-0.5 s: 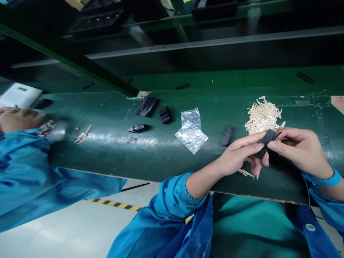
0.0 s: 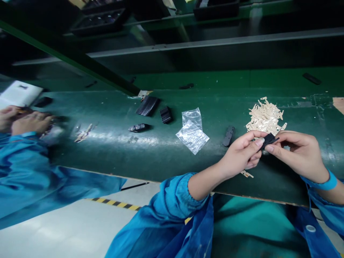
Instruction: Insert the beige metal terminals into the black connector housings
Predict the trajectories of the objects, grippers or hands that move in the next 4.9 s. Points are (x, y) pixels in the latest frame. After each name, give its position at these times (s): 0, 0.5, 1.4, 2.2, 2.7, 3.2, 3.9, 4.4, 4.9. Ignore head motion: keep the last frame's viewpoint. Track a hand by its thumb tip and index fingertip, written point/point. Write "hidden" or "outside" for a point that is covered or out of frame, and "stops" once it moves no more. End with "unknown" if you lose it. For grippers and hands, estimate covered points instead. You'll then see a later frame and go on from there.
black connector housing: (268, 141) (269, 143) (264, 143) (271, 155) (263, 130) hidden hidden hidden hidden
beige metal terminal: hidden hidden hidden hidden hidden hidden (256, 158) (266, 137) (265, 139)
left hand: (270, 141)/(267, 140) (268, 143)/(265, 142) (264, 141)/(265, 141) (272, 152)/(268, 153) (254, 134)/(252, 125) (243, 173)/(244, 169) (254, 155)/(251, 164) (261, 135)/(267, 140) (260, 140)/(262, 138)
right hand: (262, 150)/(270, 150) (264, 152)/(273, 151) (275, 141)/(280, 141) (276, 149)/(279, 144) (271, 130)/(267, 126) (254, 176)/(254, 171) (259, 161)/(260, 165) (266, 138)/(265, 139) (268, 140)/(263, 141)

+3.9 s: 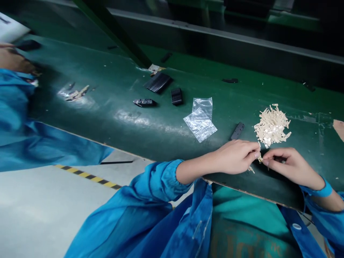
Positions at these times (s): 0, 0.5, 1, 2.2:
beige metal terminal: (260, 158) (274, 140) stops
left hand: (260, 154)/(255, 162) (271, 138)/(273, 143) (267, 142)/(267, 141) (267, 142)/(269, 143)
right hand: (262, 161)/(262, 165) (274, 141)/(272, 142) (273, 144)/(269, 144) (277, 144)/(277, 145)

